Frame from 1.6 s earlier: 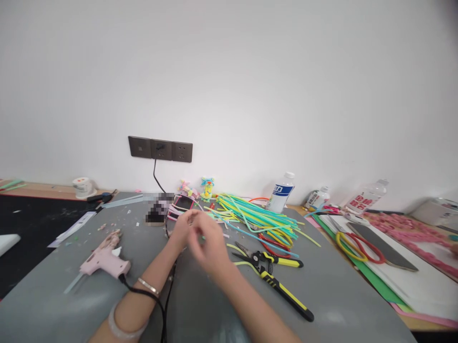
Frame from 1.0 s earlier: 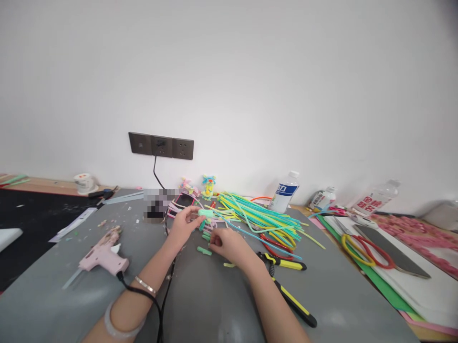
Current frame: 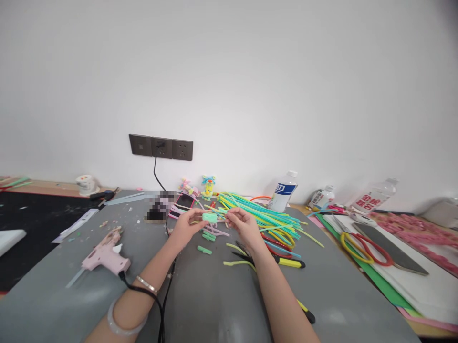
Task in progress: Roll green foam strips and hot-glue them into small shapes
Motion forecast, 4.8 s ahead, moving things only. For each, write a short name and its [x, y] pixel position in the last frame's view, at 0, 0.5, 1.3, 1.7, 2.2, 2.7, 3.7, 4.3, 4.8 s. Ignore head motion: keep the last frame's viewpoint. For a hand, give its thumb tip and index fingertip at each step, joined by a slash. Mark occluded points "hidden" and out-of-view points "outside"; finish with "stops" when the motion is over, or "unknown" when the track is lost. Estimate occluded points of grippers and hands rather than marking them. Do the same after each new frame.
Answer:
green foam roll bundle: [210, 218] [210, 219] [218, 230] [215, 226] [211, 219] [210, 220] stops
left hand: [208, 222]/[206, 215] [210, 222]/[207, 215] [217, 234]/[216, 226] [214, 230]/[212, 221] [211, 223]/[208, 216] [212, 224]/[209, 216] [212, 227]/[210, 218] stops
right hand: [227, 213]/[228, 214] [224, 213]/[226, 213] [220, 218]/[220, 218] [235, 208]/[236, 206] [221, 217]/[221, 218] [218, 219]/[219, 221] [216, 221]/[218, 222] [215, 223]/[219, 219] [215, 224]/[218, 217]

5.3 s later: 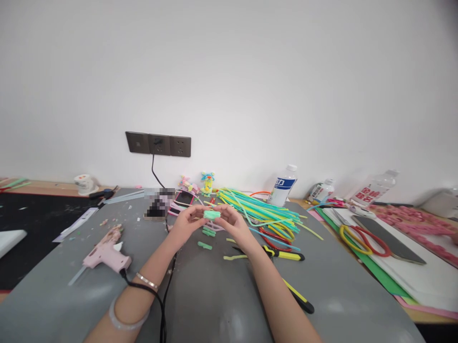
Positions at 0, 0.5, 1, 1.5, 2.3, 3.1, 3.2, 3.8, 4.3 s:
green foam roll bundle: [212, 214] [212, 214] [212, 214] [210, 215] [211, 214] [206, 213] [201, 208] stops
left hand: [209, 219]/[209, 212] [209, 216]/[210, 211] [210, 216]/[209, 212] [209, 217]/[207, 212] [210, 217]/[211, 210] [208, 217]/[206, 211] [204, 212]/[200, 206] stops
right hand: [216, 217]/[215, 211] [214, 218]/[215, 212] [214, 217]/[214, 212] [215, 218]/[214, 215] [215, 217]/[214, 213] [213, 220]/[215, 210] [214, 217]/[217, 211] [208, 236]/[207, 236] [210, 223]/[213, 232]

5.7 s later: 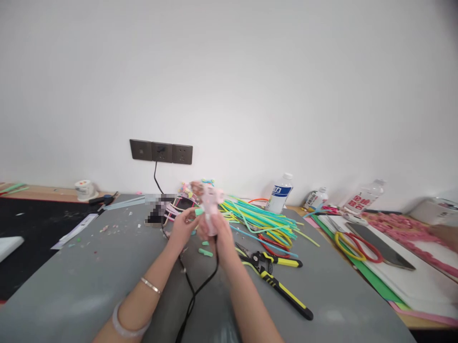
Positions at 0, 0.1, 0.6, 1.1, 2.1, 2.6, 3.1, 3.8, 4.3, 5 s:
pink hot glue gun: [208, 203] [230, 210] [226, 224] [226, 225] [230, 223] [231, 222] [230, 225] [227, 225] [229, 223] [230, 222]
right hand: [209, 215]/[201, 213] [229, 219]/[219, 219] [229, 234]/[221, 239] [229, 234]/[225, 243] [231, 232]/[226, 240] [232, 231]/[224, 236] [232, 234]/[223, 239] [229, 235]/[220, 240] [231, 233]/[222, 239] [231, 231]/[224, 237]

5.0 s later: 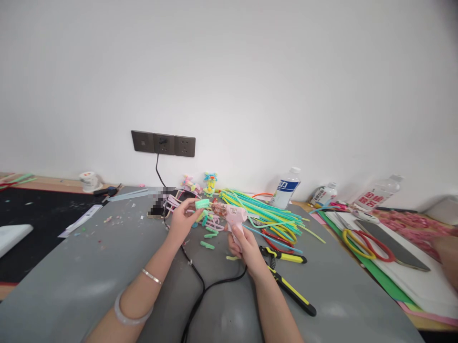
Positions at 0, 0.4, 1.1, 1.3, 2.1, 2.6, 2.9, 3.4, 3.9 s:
pink hot glue gun: [233, 215] [238, 215] [101, 239] [102, 239] [113, 250] stops
green foam roll bundle: [203, 204] [203, 204] [210, 214] [209, 212] [209, 209] [208, 209] [211, 213] [215, 220] [215, 221]
small green foam roll: [208, 245] [208, 245] [208, 245] [208, 245] [204, 244] [207, 242] [230, 211] [221, 215] hidden
left hand: [203, 208]/[201, 202] [204, 209]/[202, 204] [212, 217]/[211, 214] [212, 214]/[210, 215] [210, 213]/[208, 211] [210, 213]/[207, 210] [213, 216]/[211, 212] [216, 223]/[213, 222] [217, 225]/[213, 224]
right hand: [233, 225]/[226, 230] [239, 222]/[230, 227] [111, 262]/[127, 217] [110, 261]/[122, 223] [211, 245]/[208, 245] [213, 243]/[213, 246] [233, 212]/[234, 216] [223, 217]/[225, 221] [221, 219]/[224, 223]

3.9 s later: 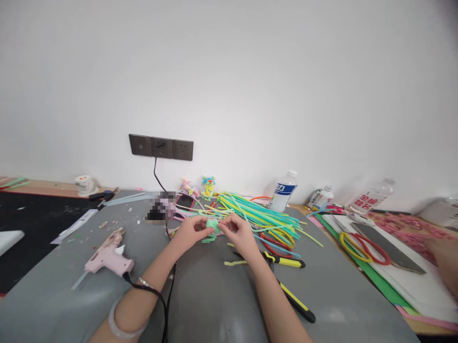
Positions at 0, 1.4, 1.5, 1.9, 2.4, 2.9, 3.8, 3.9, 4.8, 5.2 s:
left hand: [215, 229]/[211, 228] [218, 232]/[216, 228] [217, 233]/[216, 229] [218, 233]/[216, 230] [217, 234]/[216, 231] [217, 234]/[215, 232] [214, 226]/[215, 215] [214, 225]/[215, 216] stops
right hand: [219, 223]/[222, 228] [219, 224]/[218, 226] [219, 225]/[218, 227] [219, 225]/[218, 227] [218, 226]/[217, 228] [218, 227]/[218, 229] [221, 223]/[217, 216] [221, 223]/[218, 217] [221, 224]/[220, 214] [221, 225]/[221, 219]

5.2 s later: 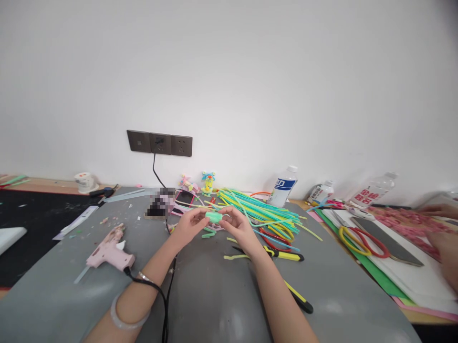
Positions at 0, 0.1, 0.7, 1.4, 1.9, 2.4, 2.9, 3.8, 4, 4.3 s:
green foam roll bundle: [214, 217] [213, 218] [214, 218] [212, 216] [212, 216] [190, 247] [190, 247] [200, 238] [200, 238] [203, 236]
left hand: [211, 218]/[213, 214] [211, 219]/[213, 214] [211, 220]/[213, 216] [211, 215]/[213, 214] [211, 216]/[212, 217] [209, 213]/[217, 215] [202, 206]/[203, 212] [197, 203]/[193, 213] [198, 204]/[196, 213] [199, 204]/[196, 210]
right hand: [220, 220]/[220, 215] [219, 220]/[221, 216] [219, 221]/[221, 217] [220, 221]/[219, 219] [222, 221]/[219, 223] [217, 223]/[214, 218] [218, 220]/[216, 217] [204, 245]/[202, 233] [203, 245]/[203, 235] [208, 239]/[207, 233]

